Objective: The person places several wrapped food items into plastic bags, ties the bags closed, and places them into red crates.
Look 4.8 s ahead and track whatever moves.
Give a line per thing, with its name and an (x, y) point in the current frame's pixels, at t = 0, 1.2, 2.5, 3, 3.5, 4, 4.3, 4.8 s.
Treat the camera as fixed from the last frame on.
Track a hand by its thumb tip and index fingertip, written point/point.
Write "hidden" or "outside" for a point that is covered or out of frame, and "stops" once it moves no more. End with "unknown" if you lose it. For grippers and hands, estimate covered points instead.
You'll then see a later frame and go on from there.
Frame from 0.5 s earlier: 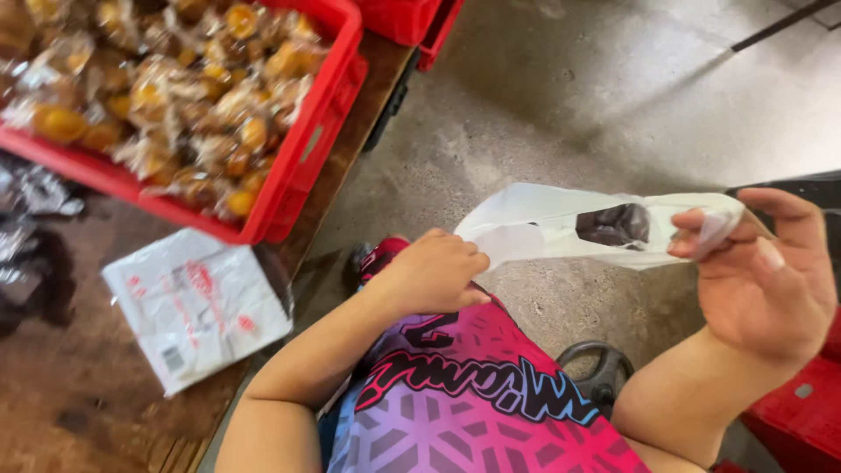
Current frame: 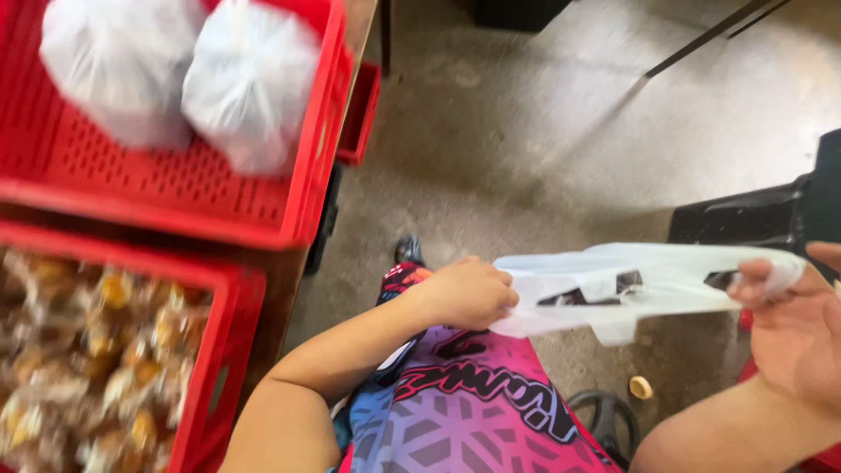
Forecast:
white plastic bag: (624, 286) outside outside outside outside outside outside outside
left hand: (504, 319)/(500, 308) outside outside outside outside outside outside outside
right hand: (834, 310)/(805, 274) outside outside outside outside outside outside outside

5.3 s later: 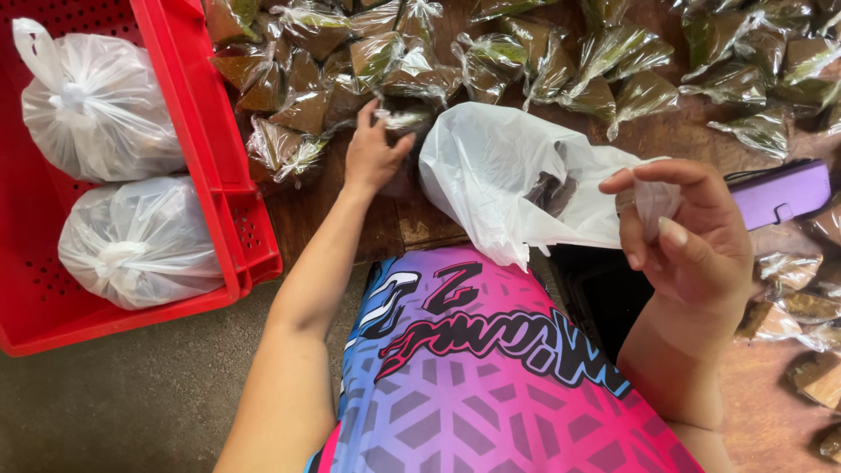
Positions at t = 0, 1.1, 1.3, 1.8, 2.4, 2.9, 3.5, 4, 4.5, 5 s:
white plastic bag: (519, 181) (546, 199) (525, 189) (520, 185) (528, 189) (513, 158) (518, 184) stops
bunch of wrapped brown-green food triangles: (405, 122) (558, 210) (553, 207) (549, 209) (553, 214) hidden hidden hidden hidden hidden
bunch of wrapped brown-green food triangles: (377, 58) (377, 58) (377, 58) (385, 38) (375, 81) (533, 222) (549, 197) stops
bunch of wrapped brown-green food triangles: (423, 80) (423, 80) (423, 80) (423, 80) (423, 80) (423, 80) (450, 73) (430, 90) (389, 82) (376, 67)
left hand: (412, 140)/(394, 122) (504, 183)/(512, 163) (436, 90)/(447, 63) (389, 47)/(372, 14) (371, 79)/(359, 58) (533, 227)/(554, 192) (450, 92)/(462, 56) (432, 89)/(419, 74) (386, 70)/(384, 53) (371, 59)/(362, 48)
right hand: (677, 227)/(648, 177) (707, 308)/(669, 218) (694, 295)/(660, 211) (676, 275)/(644, 205) (689, 278)/(652, 210) (672, 282)/(632, 212) (679, 280)/(645, 216) (683, 273)/(648, 211) (676, 268)/(641, 208) (679, 264)/(646, 207)

